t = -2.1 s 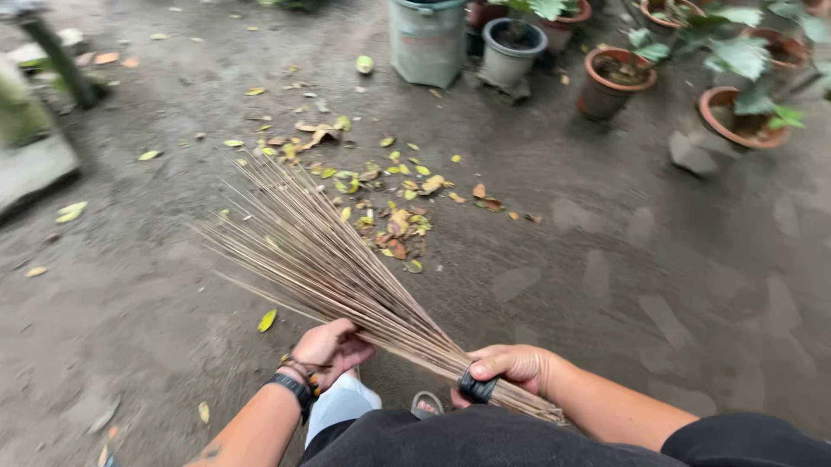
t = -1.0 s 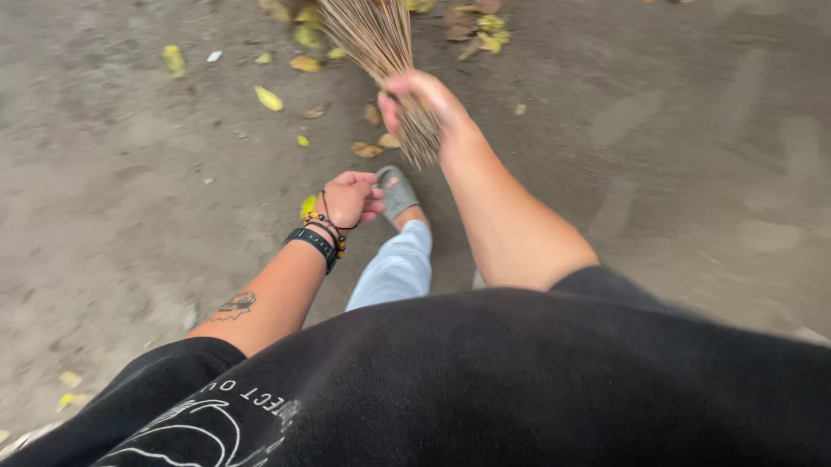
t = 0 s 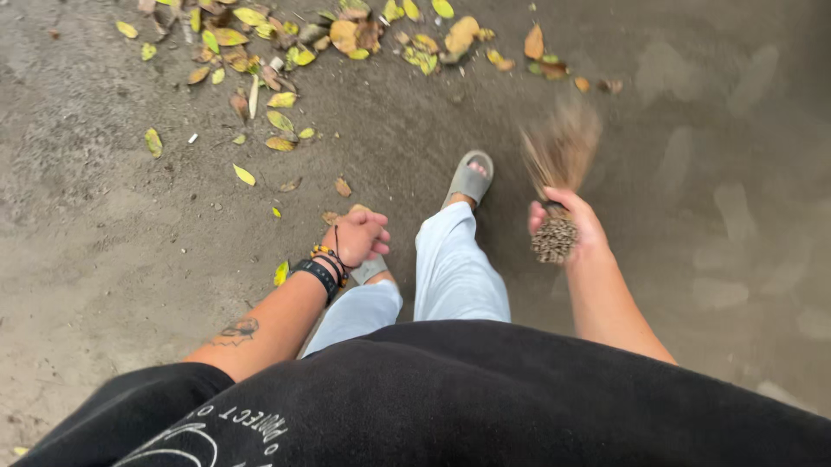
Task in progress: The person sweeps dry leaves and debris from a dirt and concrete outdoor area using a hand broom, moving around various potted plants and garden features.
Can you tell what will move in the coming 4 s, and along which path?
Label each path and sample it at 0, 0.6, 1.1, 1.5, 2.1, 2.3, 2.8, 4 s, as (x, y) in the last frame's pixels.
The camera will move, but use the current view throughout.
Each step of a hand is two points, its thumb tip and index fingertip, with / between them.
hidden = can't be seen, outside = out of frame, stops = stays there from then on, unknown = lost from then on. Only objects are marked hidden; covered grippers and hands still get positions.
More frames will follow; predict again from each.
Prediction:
stick hand broom: (558, 182) (545, 50) (589, 51) outside outside outside outside outside
pile of dry leaves: (305, 45) outside outside outside outside outside outside outside
left hand: (374, 226)/(382, 223) (468, 160)/(468, 163) (479, 135)/(477, 138) (471, 81)/(470, 91) outside outside outside outside
right hand: (540, 186)/(536, 189) (562, 92)/(551, 91) (561, 67)/(560, 75) (511, 4)/outside outside outside outside outside

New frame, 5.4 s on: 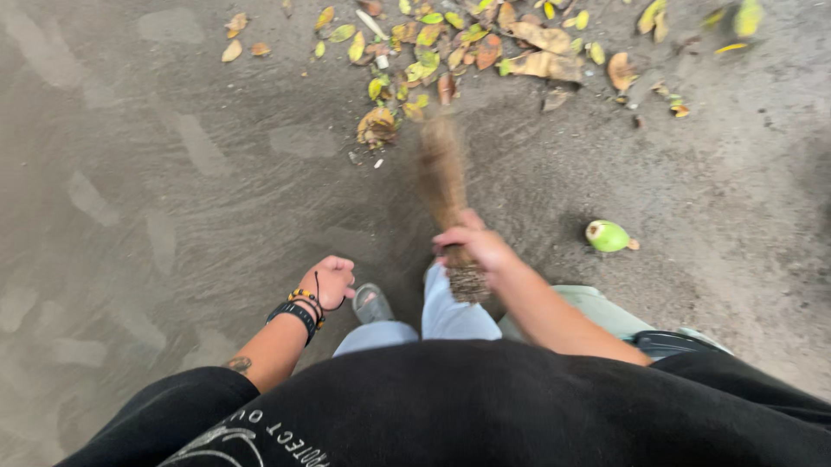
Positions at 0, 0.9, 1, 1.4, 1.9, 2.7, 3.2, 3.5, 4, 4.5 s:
stick hand broom: (451, 208) (232, 157) (184, 162) (363, 33) (126, 31) outside outside outside outside outside
pile of dry leaves: (474, 49) (356, 2) (356, 2) outside outside outside outside outside stops
left hand: (351, 273)/(354, 266) (227, 206)/(236, 202) (204, 200)/(213, 197) (205, 208)/(213, 202) (203, 128)/(212, 125) (210, 45)/(222, 50) (200, 15)/(212, 17) (131, 98)/(139, 99) (91, 79)/(100, 79) outside
right hand: (445, 237)/(450, 218) (240, 175)/(251, 172) (194, 162)/(201, 172) (356, 44)/(367, 55) (133, 14)/(145, 31) outside outside outside/(9, 15) outside outside

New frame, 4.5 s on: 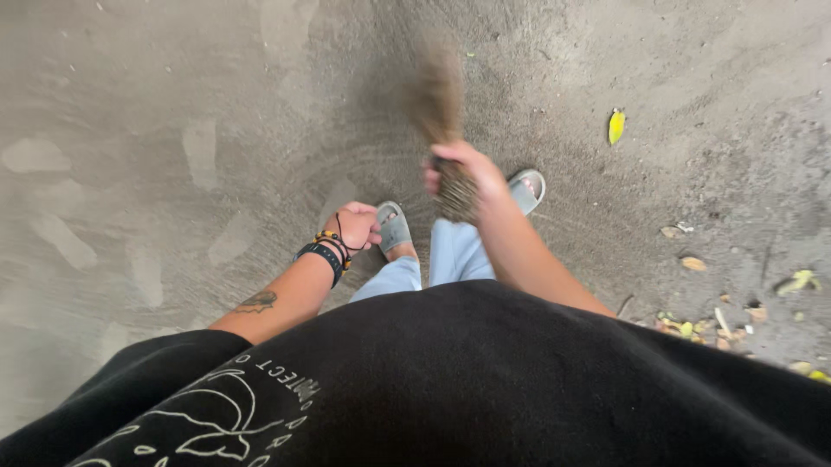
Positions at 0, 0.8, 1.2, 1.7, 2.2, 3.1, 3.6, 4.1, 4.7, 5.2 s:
stick hand broom: (445, 134) outside outside outside outside outside outside outside outside outside
pile of dry leaves: (714, 327) (791, 357) outside stops
left hand: (379, 215)/(383, 211) (632, 123)/(629, 121) outside outside outside outside outside outside outside outside
right hand: (450, 147)/(451, 150) (829, 198)/(820, 204) outside outside outside outside outside outside outside outside

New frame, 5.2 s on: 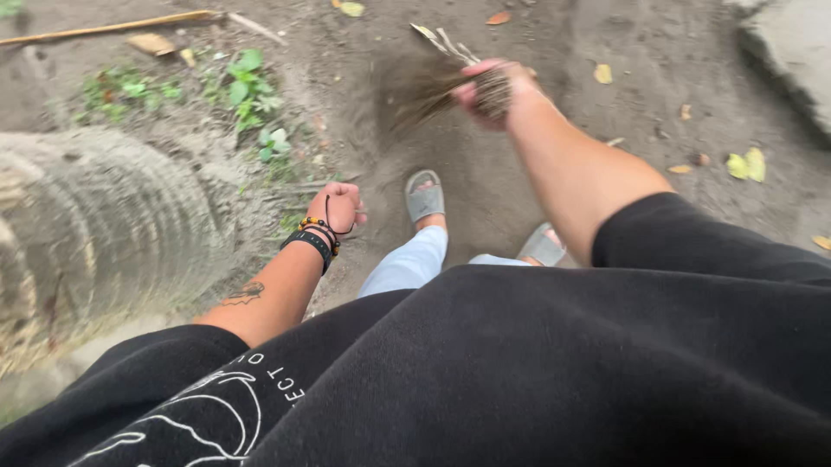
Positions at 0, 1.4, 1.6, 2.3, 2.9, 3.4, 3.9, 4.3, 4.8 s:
stick hand broom: (452, 91) outside (733, 20) outside outside outside (828, 407) outside outside
pale crooked branch: (448, 48) (805, 114) (782, 60) (782, 60) (813, 144) outside stops
left hand: (356, 198)/(360, 198) (628, 180)/(626, 175) (578, 95)/(570, 93) (609, 34)/(601, 41) outside/(819, 76) (805, 154)/(789, 155) outside outside outside
right hand: (473, 75)/(470, 92) outside (725, 51)/(707, 53) outside outside outside (799, 411)/(780, 402) outside outside

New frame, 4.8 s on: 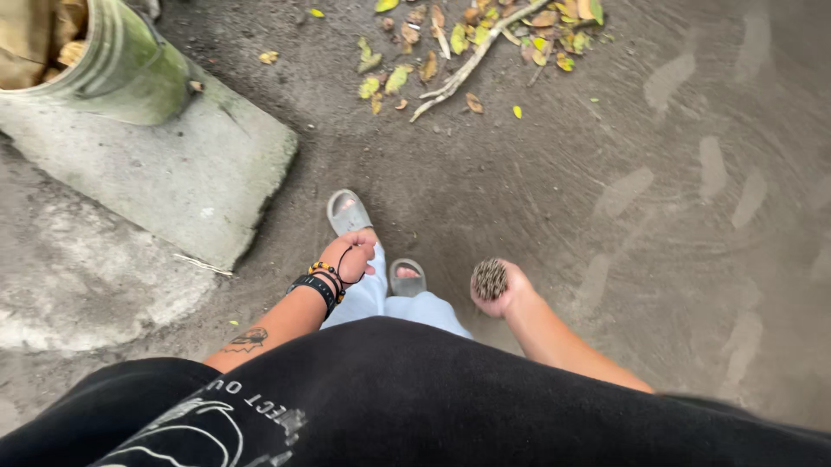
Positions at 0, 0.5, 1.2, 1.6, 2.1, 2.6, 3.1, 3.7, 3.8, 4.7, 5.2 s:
stick hand broom: (490, 279) (401, 74) outside (364, 98) (308, 249) outside (150, 452) outside outside outside outside
pile of dry leaves: (500, 32) outside outside outside (294, 155) hidden hidden hidden hidden hidden hidden
pale crooked branch: (478, 54) (478, 54) outside (410, 53) hidden hidden hidden hidden hidden hidden hidden
left hand: (372, 246)/(373, 246) (323, 202)/(326, 204) (403, 217)/(402, 213) (389, 271)/(388, 264) (377, 415)/(375, 404) outside outside outside outside outside outside
right hand: (484, 254)/(480, 258) (407, 92)/(402, 104) outside/(428, 3) (399, 120)/(405, 121) (309, 273)/(316, 269) outside outside/(155, 461) outside outside outside outside

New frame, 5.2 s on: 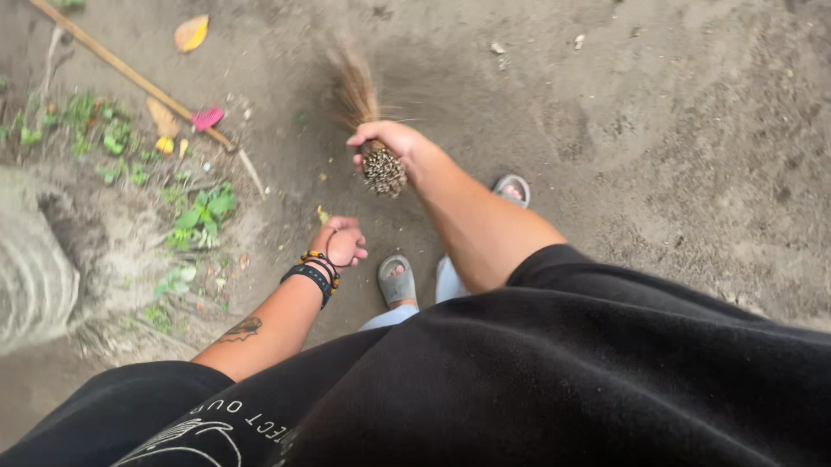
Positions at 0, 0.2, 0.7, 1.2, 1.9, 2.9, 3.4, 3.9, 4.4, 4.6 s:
stick hand broom: (369, 130) (488, 91) outside outside outside outside outside outside outside outside
left hand: (358, 233)/(359, 221) (446, 215)/(446, 207) (542, 134)/(541, 125) (470, 1)/(467, 6) outside outside outside outside outside outside
right hand: (364, 140)/(369, 144) (510, 98)/(504, 113) outside outside outside outside outside outside outside outside

